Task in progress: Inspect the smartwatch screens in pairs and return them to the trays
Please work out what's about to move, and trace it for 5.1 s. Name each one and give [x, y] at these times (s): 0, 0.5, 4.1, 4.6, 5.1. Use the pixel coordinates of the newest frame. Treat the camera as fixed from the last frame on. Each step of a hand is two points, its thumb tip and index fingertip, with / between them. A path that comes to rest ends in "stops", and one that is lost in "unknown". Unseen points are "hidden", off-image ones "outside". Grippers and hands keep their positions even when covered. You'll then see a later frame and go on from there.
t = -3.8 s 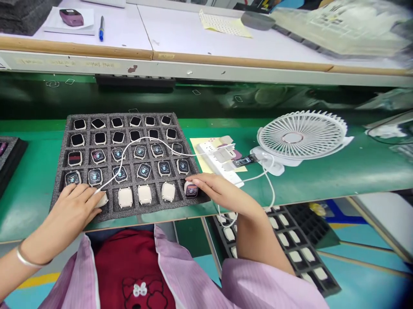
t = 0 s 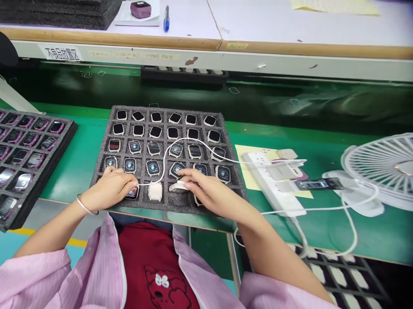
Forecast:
black foam tray of watches: [336, 279] [336, 279] outside hidden [239, 254]
white charging cable: [187, 139] [193, 136] [253, 235] stops
white charging cable: [284, 211] [289, 211] [264, 246] [264, 246] hidden
white smartwatch: [177, 186] [178, 196] [175, 190] [175, 190] hidden
white smartwatch: hidden hidden [269, 249] [204, 186] [122, 107]
white smartwatch: hidden hidden [292, 266] [229, 195] [154, 110]
white smartwatch: hidden hidden [317, 284] [256, 206] [184, 112]
white smartwatch: hidden hidden [343, 304] [296, 224] [230, 114]
white smartwatch: hidden hidden outside [335, 242] [279, 112]
white smartwatch: hidden hidden outside [372, 257] [332, 108]
white smartwatch: hidden hidden [263, 266] [199, 207] [119, 132]
white smartwatch: hidden hidden [283, 281] [224, 217] [151, 135]
white smartwatch: hidden hidden [308, 301] [255, 231] [185, 140]
white smartwatch: hidden hidden outside [295, 251] [233, 143]
white smartwatch: hidden hidden outside [339, 274] [295, 146]
white smartwatch: hidden hidden outside [392, 279] [346, 135]
white smartwatch: hidden hidden [249, 280] [191, 229] [115, 163]
white smartwatch: hidden hidden [276, 302] [222, 245] [151, 170]
white smartwatch: hidden hidden outside outside [324, 190]
left hand: [136, 183]/[132, 191] [159, 197]/[159, 196] outside/[240, 273] unknown
right hand: [186, 186]/[172, 178] [179, 188]/[171, 189] outside unknown

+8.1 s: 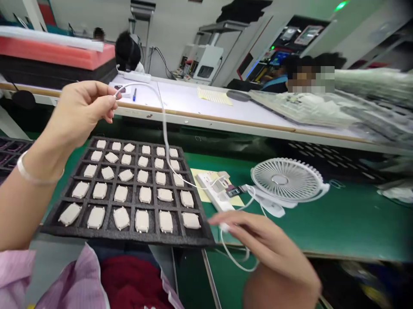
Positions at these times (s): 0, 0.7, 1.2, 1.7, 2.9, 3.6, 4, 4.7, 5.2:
white charging cable: [164, 124] [162, 148] [162, 140] [156, 146] [157, 141] [152, 141] [160, 141] [161, 141] [166, 135]
white charging cable: [242, 266] [242, 196] [247, 198] [195, 170] [238, 195] [235, 194] [236, 194] [234, 192] [232, 191]
left hand: [113, 99]/[118, 100] [104, 145]/[104, 148] [107, 136]/[105, 139] [107, 137]/[101, 143] [119, 135]/[118, 141] [120, 137]/[121, 145] [120, 138]/[121, 145] [120, 139]/[121, 145] [130, 144]/[131, 146]
right hand: [223, 223]/[215, 225] [181, 149]/[180, 153] [177, 157]/[172, 152] [174, 147]/[171, 151] [163, 152]/[159, 152] [159, 143]/[157, 148] [160, 148]/[157, 147] [163, 143]/[158, 147] [157, 145]/[152, 145]

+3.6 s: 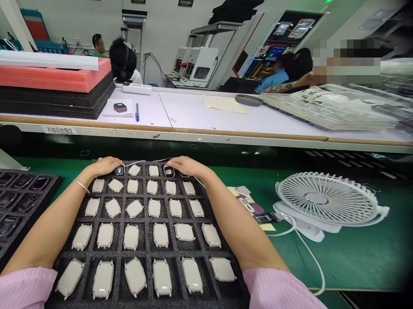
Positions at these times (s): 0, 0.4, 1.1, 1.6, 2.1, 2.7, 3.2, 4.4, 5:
white charging cable: [158, 160] [167, 159] [168, 159] [174, 153] [178, 154] [145, 163] [148, 163] [161, 161] [188, 152]
left hand: [122, 161]/[124, 167] [122, 162]/[123, 167] [122, 162]/[123, 167] [135, 168]/[135, 169] [134, 174]/[137, 172] [138, 160]/[140, 166] [136, 162]/[140, 165] [99, 174]/[100, 176] [121, 174]/[121, 178]
right hand: [167, 164]/[164, 168] [169, 170]/[164, 167] [172, 164]/[165, 168] [165, 165]/[159, 165] [155, 176]/[153, 172] [149, 163]/[151, 172] [152, 171]/[147, 167] [193, 178]/[186, 178] [207, 164]/[202, 161]

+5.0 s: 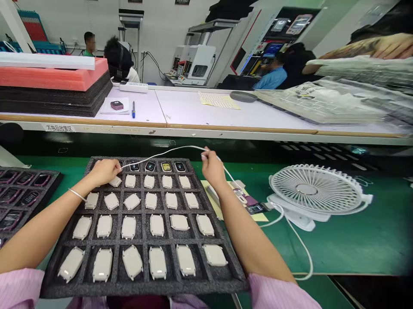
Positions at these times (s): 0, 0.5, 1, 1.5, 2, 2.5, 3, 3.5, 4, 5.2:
white charging cable: [184, 147] [167, 160] [171, 160] [166, 159] [167, 158] [162, 161] [157, 158] [160, 154] [162, 155] [165, 151]
left hand: [119, 170]/[120, 173] [97, 181]/[95, 183] [99, 184]/[99, 177] [102, 172]/[102, 176] [104, 172]/[101, 177] [103, 174]/[102, 177] [110, 177]/[110, 177] [118, 184]/[115, 175] [115, 174]/[116, 175] [131, 185]/[133, 185]
right hand: [202, 158]/[197, 156] [190, 183]/[185, 187] [186, 186]/[181, 181] [181, 174]/[178, 177] [185, 173]/[179, 178] [167, 186]/[163, 182] [165, 178]/[164, 180] [163, 175]/[164, 180] [153, 179]/[148, 181] [150, 177]/[145, 180]

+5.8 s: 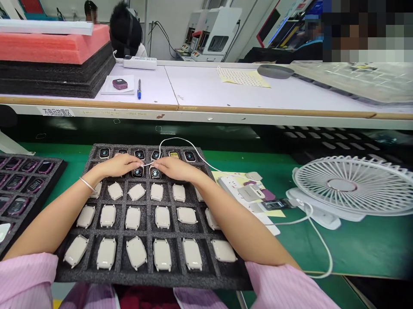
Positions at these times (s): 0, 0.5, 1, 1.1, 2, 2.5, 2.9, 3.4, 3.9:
white charging cable: [179, 138] [180, 137] [182, 137] [181, 137] [164, 160] [169, 158] [165, 157] [159, 158] [167, 152]
white charging cable: [287, 222] [292, 222] [297, 221] [301, 219] [249, 227] [246, 220] [284, 223] [234, 226] [289, 223]
left hand: [141, 164]/[139, 170] [142, 160]/[142, 166] [140, 163]/[140, 169] [141, 163]/[140, 168] [99, 194]/[98, 196] [97, 189]/[98, 180] [98, 180]/[97, 183] [98, 182]/[96, 185] [118, 195]/[116, 187]
right hand: [153, 166]/[151, 172] [197, 168]/[189, 169] [204, 199]/[197, 191] [207, 192]/[198, 187] [201, 186]/[192, 188] [205, 179]/[197, 181] [181, 197]/[177, 193] [178, 186]/[174, 189] [177, 186]/[172, 191]

